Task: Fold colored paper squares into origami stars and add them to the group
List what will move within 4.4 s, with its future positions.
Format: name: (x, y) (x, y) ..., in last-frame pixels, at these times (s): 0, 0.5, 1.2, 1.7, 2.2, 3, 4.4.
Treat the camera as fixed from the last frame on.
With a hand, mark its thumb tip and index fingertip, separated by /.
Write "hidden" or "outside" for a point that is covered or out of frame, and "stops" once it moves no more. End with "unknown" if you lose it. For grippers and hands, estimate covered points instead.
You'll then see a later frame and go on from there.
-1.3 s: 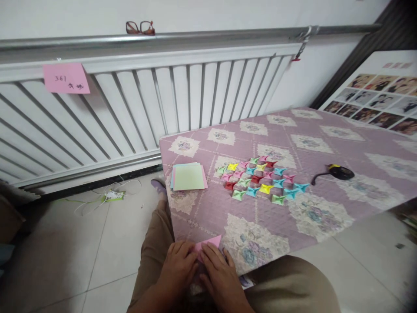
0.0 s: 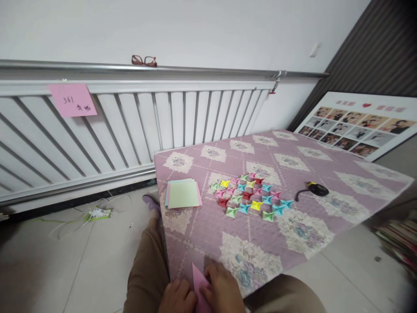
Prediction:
pink folded paper: (201, 290) (200, 285) (204, 274) (204, 261) (208, 270) (208, 282) (206, 282)
right hand: (210, 288)/(206, 279) (205, 284)/(209, 289) (205, 269)/(212, 277) (207, 265)/(210, 279) (218, 261)/(213, 268) (213, 267)/(209, 272) (214, 281)/(210, 275)

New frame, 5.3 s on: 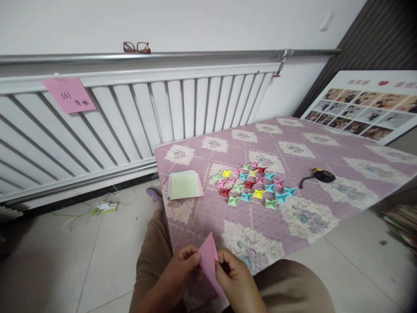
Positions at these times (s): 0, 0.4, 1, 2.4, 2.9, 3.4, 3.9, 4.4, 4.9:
pink folded paper: (209, 263) (207, 264) (204, 272) (210, 275) (214, 276) (215, 266) (216, 253) (217, 252) (217, 259)
left hand: (202, 254)/(200, 262) (201, 252)/(199, 259) (204, 258)/(204, 254) (202, 277)/(205, 284) (206, 278)/(204, 284) (202, 270)/(200, 277) (208, 258)/(208, 244) (211, 268)/(211, 273) (211, 273)/(210, 278)
right hand: (211, 260)/(214, 268) (213, 262)/(210, 268) (212, 280)/(203, 281) (221, 282)/(217, 289) (220, 292)/(207, 288) (216, 288)/(209, 283) (216, 259)/(213, 266) (217, 257)/(215, 259) (221, 253)/(220, 262)

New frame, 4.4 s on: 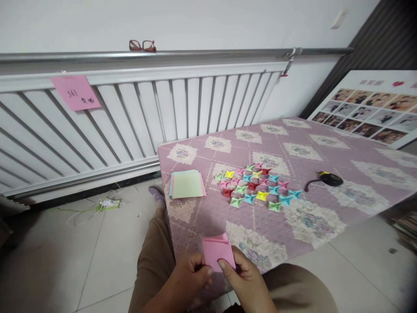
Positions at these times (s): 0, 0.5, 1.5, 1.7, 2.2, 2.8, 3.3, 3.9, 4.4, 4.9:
pink folded paper: (218, 253) (218, 260) (222, 265) (222, 265) (223, 266) (223, 263) (226, 261) (226, 260) (223, 264) (221, 266)
left hand: (212, 269)/(212, 274) (212, 274)/(211, 279) (214, 271)/(208, 284) (214, 272)/(208, 283) (213, 272)/(206, 284) (212, 268)/(206, 278) (210, 267)/(207, 276) (208, 267)/(207, 262) (210, 253)/(208, 253) (214, 250)/(208, 254)
right hand: (219, 258)/(216, 260) (223, 255)/(222, 263) (231, 255)/(226, 262) (231, 255)/(229, 266) (232, 254)/(228, 261) (234, 250)/(232, 259) (236, 248)/(235, 257) (235, 250)/(234, 257) (232, 257)/(232, 263) (231, 259)/(231, 264)

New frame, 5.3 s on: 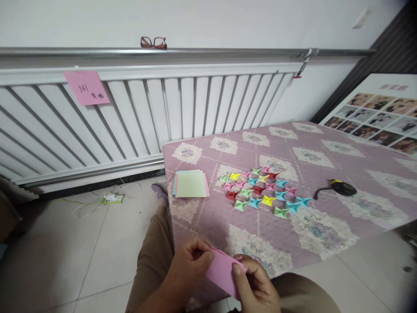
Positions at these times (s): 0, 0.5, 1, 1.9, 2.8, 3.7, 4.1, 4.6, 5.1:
pink folded paper: (224, 272) (224, 273) (222, 276) (219, 279) (221, 279) (224, 276) (224, 277) (225, 277) (221, 277)
left hand: (215, 253)/(210, 257) (216, 253)/(211, 257) (214, 253)/(208, 257) (213, 263)/(212, 268) (208, 267)/(210, 270) (207, 269)/(208, 272) (208, 268)/(209, 270) (208, 268)/(209, 271) (205, 265)/(207, 254)
right hand: (234, 265)/(235, 271) (235, 262)/(233, 266) (233, 263)/(232, 269) (224, 265)/(225, 266) (225, 260)/(222, 268) (230, 256)/(229, 264) (230, 256)/(231, 263) (229, 255)/(234, 265) (229, 258)/(226, 252)

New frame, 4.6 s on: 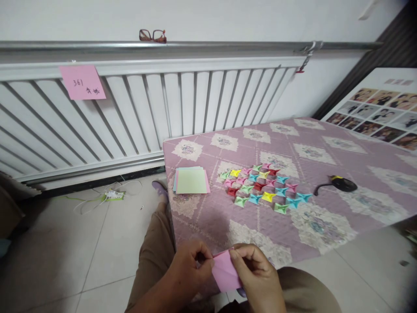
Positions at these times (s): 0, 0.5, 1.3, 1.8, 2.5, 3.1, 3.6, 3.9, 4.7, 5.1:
pink folded paper: (226, 270) (222, 270) (219, 271) (218, 275) (213, 269) (221, 307) outside (209, 277) (213, 271) (215, 275)
left hand: (209, 262)/(210, 265) (206, 259)/(208, 248) (208, 252)/(209, 257) (204, 255)/(204, 261) (203, 253)/(201, 262) outside/(224, 306) outside (210, 286)/(208, 286) (216, 284)/(215, 279) (216, 286)/(213, 283)
right hand: (230, 249)/(235, 259) (230, 252)/(227, 246) (229, 254)/(228, 263) (224, 254)/(225, 268) (232, 269)/(220, 244) outside/(216, 299) (243, 311)/outside outside/(213, 297) (226, 295)/(228, 296) (229, 296)/(225, 301)

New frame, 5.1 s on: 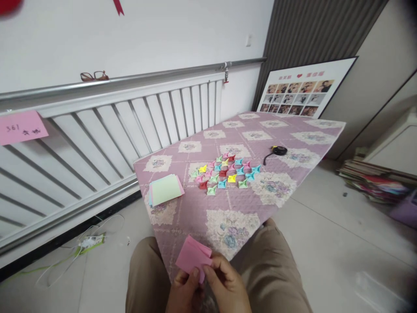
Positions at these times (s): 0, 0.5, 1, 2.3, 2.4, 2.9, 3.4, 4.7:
pink folded paper: (194, 258) (197, 260) (198, 262) (195, 258) (197, 256) (201, 257) (194, 256) (198, 248)
left hand: (196, 267)/(198, 269) (202, 272)/(202, 275) (202, 271)/(203, 276) (201, 270)/(202, 273) (203, 273)/(203, 281) (207, 277)/(207, 283) (201, 274)/(202, 279) (190, 251)/(191, 250)
right hand: (203, 266)/(204, 275) (208, 258)/(214, 272) (210, 258)/(215, 258) (202, 264)/(206, 278) (203, 262)/(207, 277) (211, 256)/(216, 274) (198, 265)/(203, 278) (198, 255)/(202, 265)

